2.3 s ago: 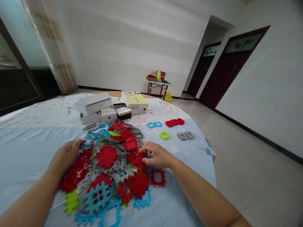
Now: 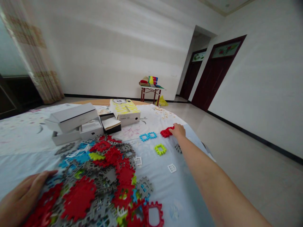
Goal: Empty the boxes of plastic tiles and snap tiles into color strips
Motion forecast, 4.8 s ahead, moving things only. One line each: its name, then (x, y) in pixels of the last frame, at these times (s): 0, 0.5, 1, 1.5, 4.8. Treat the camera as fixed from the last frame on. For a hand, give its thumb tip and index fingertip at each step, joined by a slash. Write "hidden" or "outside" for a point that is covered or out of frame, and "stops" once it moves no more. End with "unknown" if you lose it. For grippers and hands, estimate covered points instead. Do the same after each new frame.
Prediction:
small white window insert: (138, 161) (138, 161) (142, 161) (172, 160) (174, 168)
right hand: (170, 129)/(174, 125) (154, 146)/(153, 142) (141, 163)/(141, 160) (173, 156)/(170, 154) (170, 150)/(169, 144)

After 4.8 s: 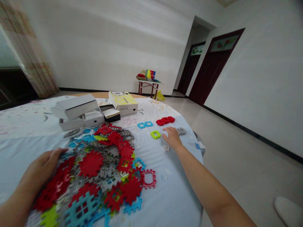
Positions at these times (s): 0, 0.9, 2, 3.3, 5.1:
red square tile: (127, 152) (139, 144) (144, 144) (169, 119) (169, 119)
red square frame tile: (124, 146) (124, 146) (124, 146) (123, 146) (156, 122)
right hand: (163, 134)/(162, 130) (144, 143)/(139, 142) (150, 147)/(146, 140) (129, 151)/(126, 146) (156, 128)/(157, 122)

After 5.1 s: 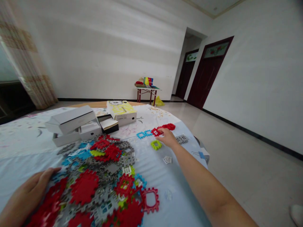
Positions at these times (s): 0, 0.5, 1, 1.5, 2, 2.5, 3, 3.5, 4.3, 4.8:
red square frame tile: (157, 132) (172, 123) (170, 128) stops
gray square tile: (128, 160) (128, 160) (128, 160) (133, 160) (134, 158) (137, 158) (162, 140) (182, 139) (184, 139) (184, 139)
red square frame tile: (125, 185) (125, 185) (125, 185) (125, 185) (125, 185) (125, 185) (125, 185) (125, 185) (125, 185) (143, 156)
right hand: (156, 137)/(157, 130) (173, 126)/(174, 123) (162, 127)/(162, 124) (134, 166)/(129, 159) (139, 161)/(131, 155) (136, 165)/(136, 155) (161, 145)/(162, 138) (177, 139)/(179, 134) (128, 180)/(127, 173) (149, 157)/(142, 155)

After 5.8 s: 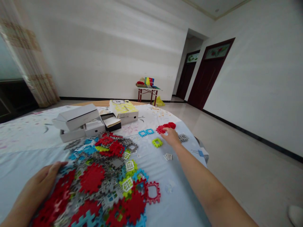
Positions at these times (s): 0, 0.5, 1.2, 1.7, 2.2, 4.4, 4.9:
red square frame tile: (161, 130) (168, 126) (172, 126) stops
gray square frame tile: (133, 147) (133, 147) (133, 147) (133, 147) (132, 148) (186, 136) (185, 138)
right hand: (162, 134)/(163, 130) (167, 126)/(168, 124) (173, 133)/(173, 132) (170, 131)/(169, 129) (140, 149)/(136, 146) (184, 133)/(184, 131) (140, 152)/(137, 148)

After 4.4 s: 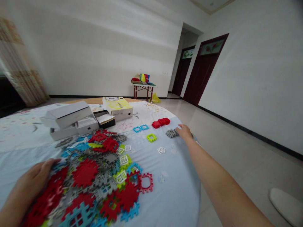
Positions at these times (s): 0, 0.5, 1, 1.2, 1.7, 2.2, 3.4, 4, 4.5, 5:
small white window insert: (128, 148) (128, 148) (131, 148) (137, 148) (160, 148) (163, 148) stops
blue square frame tile: (134, 170) (134, 170) (134, 170) (134, 170) (134, 170) (134, 170) (138, 153) (145, 126) stops
right hand: (177, 128)/(177, 125) (134, 147)/(131, 143) (131, 152)/(128, 145) (138, 148)/(136, 146) (159, 143)/(157, 141) (141, 163)/(141, 162) (140, 160)/(139, 148) (145, 127)/(148, 125) (140, 134)/(140, 132) (125, 154)/(125, 150)

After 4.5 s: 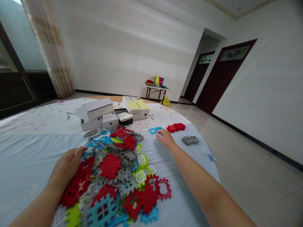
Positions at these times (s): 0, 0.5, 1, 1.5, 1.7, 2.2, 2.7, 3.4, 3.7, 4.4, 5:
small white window insert: (138, 150) (138, 150) (138, 150) (140, 148) (148, 145) (175, 154) (176, 157) stops
lime green square frame tile: (143, 161) (143, 161) (143, 161) (143, 161) (143, 161) (143, 161) (144, 160) (146, 155) (148, 157) (159, 145) (169, 137)
right hand: (157, 136)/(156, 134) (143, 153)/(142, 149) (142, 149)/(142, 151) (140, 149)/(142, 150) (148, 146)/(149, 147) (176, 151)/(173, 149) (149, 164)/(145, 157) (152, 152)/(151, 154) (155, 150)/(153, 149) (158, 150)/(160, 141) (169, 137)/(172, 133)

